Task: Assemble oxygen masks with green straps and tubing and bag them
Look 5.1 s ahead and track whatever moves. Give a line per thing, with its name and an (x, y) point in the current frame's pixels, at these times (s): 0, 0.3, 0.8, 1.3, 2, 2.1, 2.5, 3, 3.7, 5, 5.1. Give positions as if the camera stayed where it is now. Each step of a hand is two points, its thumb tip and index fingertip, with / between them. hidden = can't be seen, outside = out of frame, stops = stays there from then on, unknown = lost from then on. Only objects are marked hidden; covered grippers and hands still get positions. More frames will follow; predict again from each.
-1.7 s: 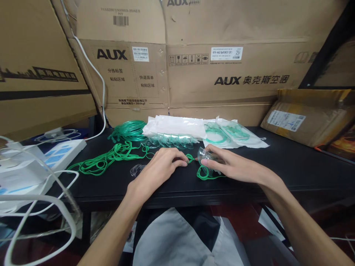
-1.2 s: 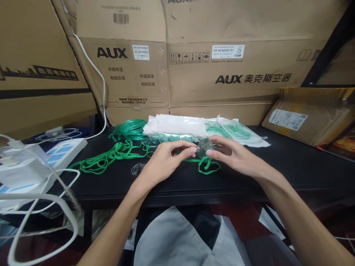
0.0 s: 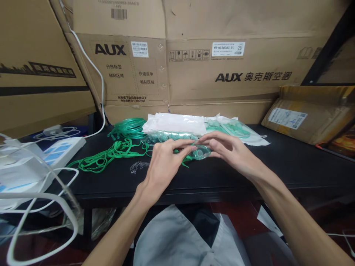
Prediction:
clear oxygen mask: (201, 151) (202, 156) (198, 155) (195, 156) (193, 162) (193, 159) (195, 152) (239, 139) (220, 153) (226, 152) (229, 152)
green elastic strap: (190, 157) (193, 156) (190, 153) (191, 150) (196, 149) (193, 154) (189, 144) (207, 152) (192, 165) (197, 164) (199, 164)
coil of green tubing: hidden hidden hidden hidden hidden hidden hidden hidden (133, 125) (142, 71) (148, 62)
left hand: (196, 148)/(197, 145) (198, 151)/(200, 147) (200, 150)/(198, 147) (193, 153)/(194, 149) (196, 151)/(192, 155) (194, 146)/(190, 154) (193, 143)/(190, 134) (188, 157)/(185, 160) (137, 123)/(133, 123) (134, 61)/(130, 63) (142, 43)/(139, 46)
right hand: (206, 147)/(199, 143) (200, 147)/(197, 148) (199, 146)/(196, 147) (205, 138)/(204, 142) (209, 135)/(208, 138) (204, 138)/(204, 139) (196, 144)/(197, 141) (228, 146)/(226, 136) (212, 164)/(206, 152) (214, 162)/(209, 150) (217, 161)/(212, 149)

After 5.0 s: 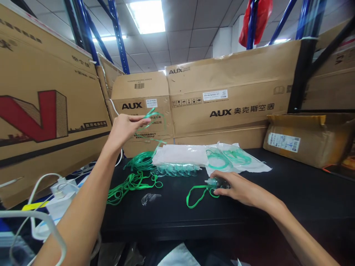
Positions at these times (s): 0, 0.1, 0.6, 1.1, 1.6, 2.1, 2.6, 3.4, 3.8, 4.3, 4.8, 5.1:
clear oxygen mask: (218, 183) (220, 183) (255, 184) (248, 183) (248, 183) (248, 183) (248, 183) (209, 177) (206, 181) (201, 181) stops
green elastic strap: (200, 194) (202, 194) (236, 190) (228, 194) (228, 194) (228, 194) (228, 194) (222, 209) (224, 211) (219, 205) (223, 207) (226, 209)
coil of green tubing: (154, 124) (158, 122) (199, 195) (197, 196) (201, 196) (195, 198) (197, 200) (194, 203) (194, 207) (193, 210) (195, 208) (196, 207)
left hand: (150, 121)/(147, 120) (155, 114)/(153, 114) (203, 214)/(206, 223) (167, 191)/(186, 191) (178, 205)/(183, 206) (205, 210)/(198, 209) (201, 187)/(206, 188) (192, 179)/(193, 180) (193, 181)/(194, 182) (193, 179)/(190, 193) (194, 178)/(198, 182) (194, 178)/(198, 177)
right hand: (215, 192)/(210, 180) (218, 191)/(213, 178) (251, 189)/(245, 177) (220, 178)/(217, 176) (214, 183)/(212, 182) (207, 193)/(207, 191) (234, 175)/(234, 174) (210, 178)/(207, 169) (203, 186)/(201, 175) (202, 185)/(197, 173) (203, 184)/(200, 173) (202, 183)/(202, 181)

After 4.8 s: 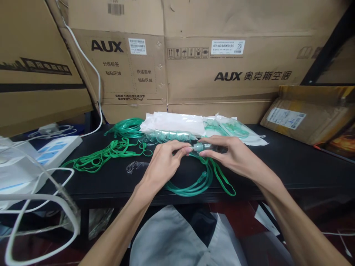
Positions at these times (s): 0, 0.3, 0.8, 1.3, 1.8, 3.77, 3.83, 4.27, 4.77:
clear oxygen mask: (206, 149) (205, 151) (203, 152) (204, 153) (201, 155) hidden (224, 200) (254, 184) (251, 181)
green elastic strap: (222, 178) (226, 181) (224, 189) (220, 193) (212, 190) hidden (253, 223) (278, 208) (278, 206)
coil of green tubing: (189, 178) (189, 177) (188, 178) (188, 180) (186, 179) (212, 206) (217, 205) (247, 212) (246, 212)
left hand: (191, 147)/(194, 152) (191, 147)/(195, 146) (189, 149)/(191, 149) (186, 150)/(190, 153) (184, 151)/(188, 155) (193, 228)/(192, 245) (197, 230)/(194, 243) (212, 133)/(196, 136) (203, 127)/(199, 123)
right hand: (201, 154)/(197, 142) (201, 153)/(198, 151) (202, 153)/(202, 154) (201, 155)/(203, 159) (194, 157)/(194, 149) unknown

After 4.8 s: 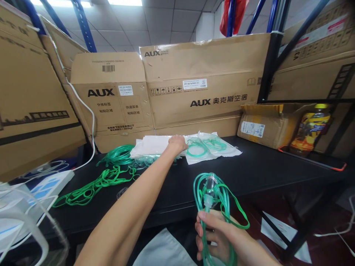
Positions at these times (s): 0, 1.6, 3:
clear oxygen mask: (210, 189) hidden (197, 193)
green elastic strap: (236, 208) hidden (215, 195)
white and clear packaging bag: (160, 144) (179, 173) (166, 176)
left hand: (186, 146)/(183, 143) (184, 181)/(190, 182) (193, 198)/(204, 195)

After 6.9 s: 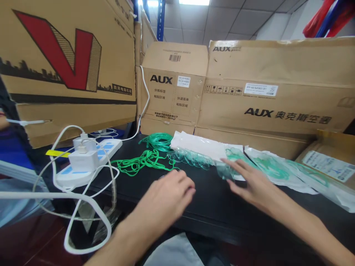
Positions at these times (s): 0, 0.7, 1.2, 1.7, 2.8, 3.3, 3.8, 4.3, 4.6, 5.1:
clear oxygen mask: (226, 171) (223, 192) (223, 192) (225, 191) (231, 184) (231, 176) (238, 180) (244, 181) (242, 179) (244, 183)
metal nose clip: hidden (193, 185) (202, 197) (206, 203) (220, 176) (226, 166) (232, 167) (238, 170) stops
left hand: (195, 198)/(196, 198) (195, 177)/(197, 178) (196, 184)/(203, 188) (204, 198)/(207, 202) (221, 176)/(209, 179) (228, 162)/(225, 175) (233, 163)/(230, 172) (239, 171)/(235, 169) (239, 171)/(235, 168) (242, 171)/(237, 172)
right hand: (228, 180)/(220, 159) (225, 200)/(217, 179) (227, 192)/(220, 182) (229, 191)/(222, 181) (232, 180)/(226, 177) (228, 181)/(229, 173) (243, 169)/(228, 165) (246, 172)/(241, 167) (248, 172)/(242, 168) (246, 178)/(244, 175)

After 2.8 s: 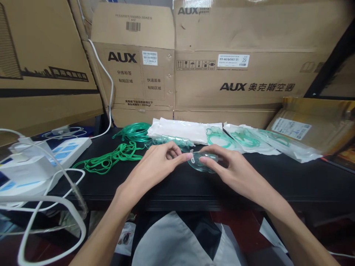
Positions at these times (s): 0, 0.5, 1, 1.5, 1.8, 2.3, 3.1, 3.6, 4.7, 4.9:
clear oxygen mask: (202, 162) (200, 155) (205, 158) (210, 157) (209, 156) (210, 159) (209, 157) (200, 159) (201, 162) (205, 164)
metal nose clip: (192, 157) (196, 146) (200, 145) (205, 148) (205, 147) (206, 148) (209, 148) (202, 148) (193, 159) (196, 161)
left hand: (191, 157)/(183, 161) (195, 141)/(196, 154) (198, 142)/(199, 151) (204, 149)/(203, 147) (204, 149)/(203, 147) (206, 148)/(204, 150) (209, 153)/(206, 152) (204, 151)/(201, 152) (172, 148)/(173, 152) (141, 151)/(143, 150)
right hand: (201, 159)/(198, 157) (196, 160)/(198, 152) (208, 146)/(197, 145) (210, 148)/(207, 145) (212, 148)/(208, 145) (211, 154)/(210, 152) (217, 145)/(215, 149) (206, 152)/(207, 153) (198, 163)/(195, 156) (203, 165)/(201, 159)

